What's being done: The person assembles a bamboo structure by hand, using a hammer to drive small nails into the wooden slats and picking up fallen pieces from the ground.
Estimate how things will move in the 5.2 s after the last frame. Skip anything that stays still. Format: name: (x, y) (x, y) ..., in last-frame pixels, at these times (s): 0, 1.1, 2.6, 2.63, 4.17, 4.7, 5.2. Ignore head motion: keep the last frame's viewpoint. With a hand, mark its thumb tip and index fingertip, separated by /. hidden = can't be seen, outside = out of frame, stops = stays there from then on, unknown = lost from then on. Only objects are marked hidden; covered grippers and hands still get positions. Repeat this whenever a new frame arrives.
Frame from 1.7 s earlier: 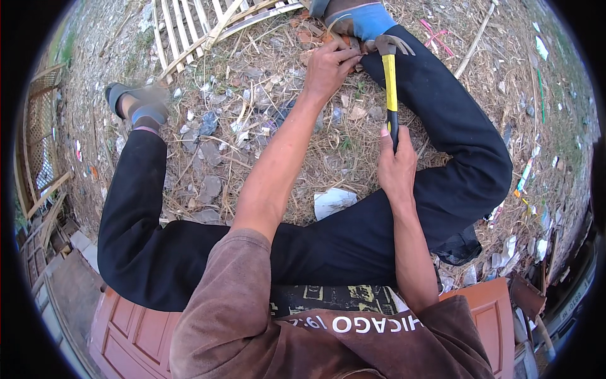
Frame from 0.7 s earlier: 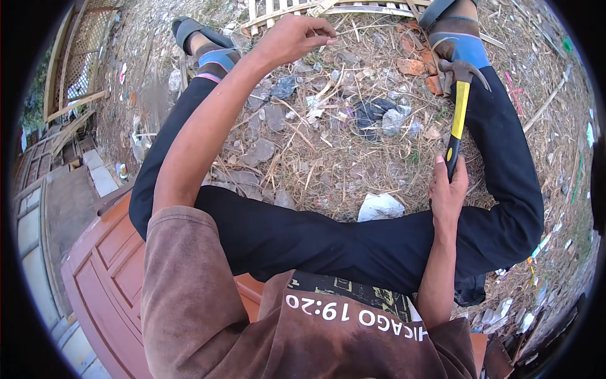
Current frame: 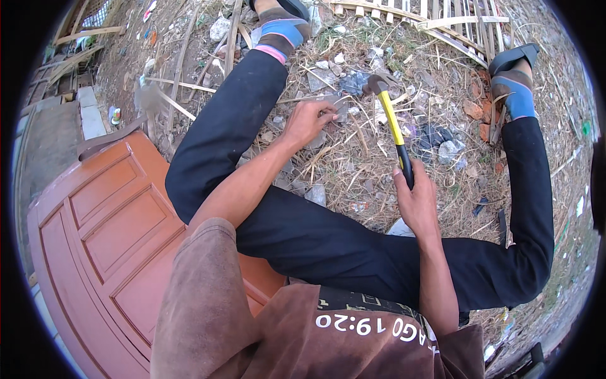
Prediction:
claw hammer with yellow and black handle: (393, 125) (397, 118) (348, 143) (349, 142) (349, 138) (349, 122) (325, 81)
small metal nail: (339, 100) (332, 102) hidden hidden hidden hidden (311, 127)
left hand: (334, 117)/(332, 109) (326, 109)/(325, 102) (300, 145)/(302, 132) (301, 145)/(303, 131) (306, 137)/(306, 118) (306, 144)/(305, 132) (305, 150)/(304, 140)
right hand: (398, 171)/(405, 170) (399, 158)/(404, 164) (360, 180)/(365, 174) (360, 180)/(365, 175) (360, 182)/(367, 178) (353, 165)/(361, 161) (318, 129)/(329, 118)

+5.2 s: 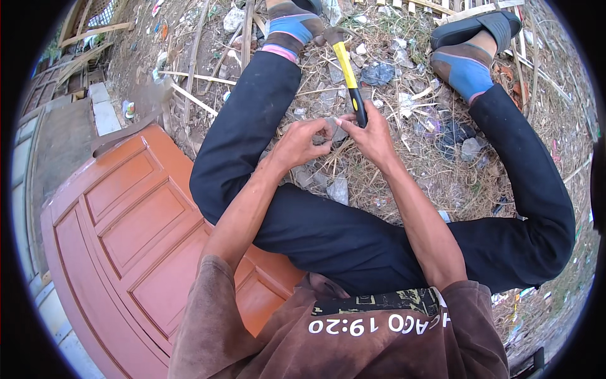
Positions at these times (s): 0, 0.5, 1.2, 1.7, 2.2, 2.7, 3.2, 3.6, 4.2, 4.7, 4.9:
claw hammer with yellow and black handle: (347, 72) (363, 76) (353, 74) (372, 76) (368, 136) (363, 139) (364, 138) (362, 143) (365, 139) (362, 145) (362, 136)
left hand: (328, 143)/(327, 133) (327, 139)/(328, 123) (334, 156)/(328, 127) stops
right hand: (341, 121)/(352, 110) (341, 117)/(353, 116) (340, 113)/(350, 111) (373, 115)/(377, 120) (386, 173)/(393, 170) (382, 176)/(390, 176) (375, 181)/(382, 181) stops

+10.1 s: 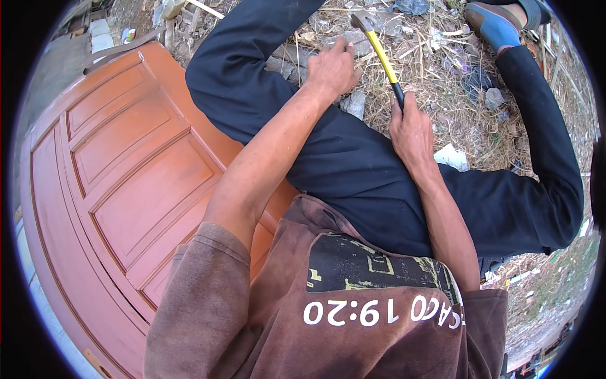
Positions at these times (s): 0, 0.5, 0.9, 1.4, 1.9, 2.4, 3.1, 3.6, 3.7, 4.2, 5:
claw hammer with yellow and black handle: (383, 61) (391, 54) (396, 51) outside (364, 7) (367, 2) (423, 1) (562, 62) (575, 90) (556, 84) (547, 77)
small metal nail: hidden hidden hidden hidden hidden hidden hidden (493, 40) (509, 47) (510, 53) hidden
thin bamboo slat: hidden hidden hidden hidden (540, 28) (540, 28) (540, 28) (540, 28) (540, 28) (540, 28) (531, 46)
thin bamboo slat: hidden hidden hidden hidden (562, 61) (562, 61) (562, 61) (562, 61) (562, 61) (556, 58) (544, 62)
left hand: (356, 74)/(346, 50) (355, 74)/(346, 48) (355, 74)/(348, 47) (353, 76)/(349, 48) (349, 79)/(345, 48) (345, 75)/(339, 48) (396, 48)/(395, 40) (488, 45)/(491, 38) (507, 52)/(509, 45) (513, 56)/(513, 50) (331, 35)/(334, 37)
right hand: (393, 103)/(402, 104) (398, 100)/(406, 103) (403, 93)/(410, 99) (372, 42)/(377, 37) (360, 42)/(369, 39) (361, 38)/(370, 33) (407, 42)/(413, 39) (537, 70)/(540, 77) (551, 90)/(554, 99) (535, 92)/(536, 99) (526, 88)/(530, 93)

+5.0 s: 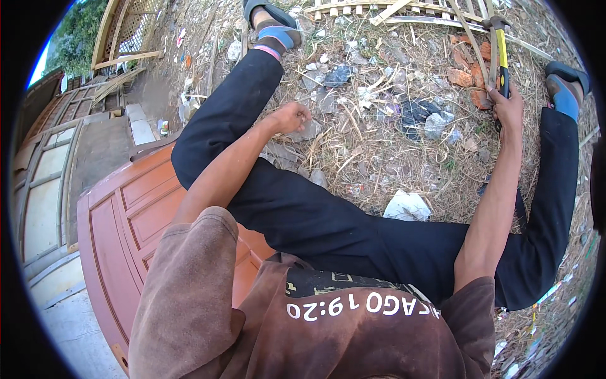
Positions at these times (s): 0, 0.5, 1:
claw hammer with yellow and black handle: (502, 55) (505, 42) (492, 46)
flat grey stone: (307, 130) (309, 128) (319, 126)
thin bamboo slat: (493, 40) (489, 36) (479, 41)
left hand: (300, 119)/(304, 120) (301, 144)/(301, 116) (311, 138)/(310, 108)
right hand: (487, 85)/(494, 88) (483, 67)/(494, 72) (472, 70)/(481, 68)

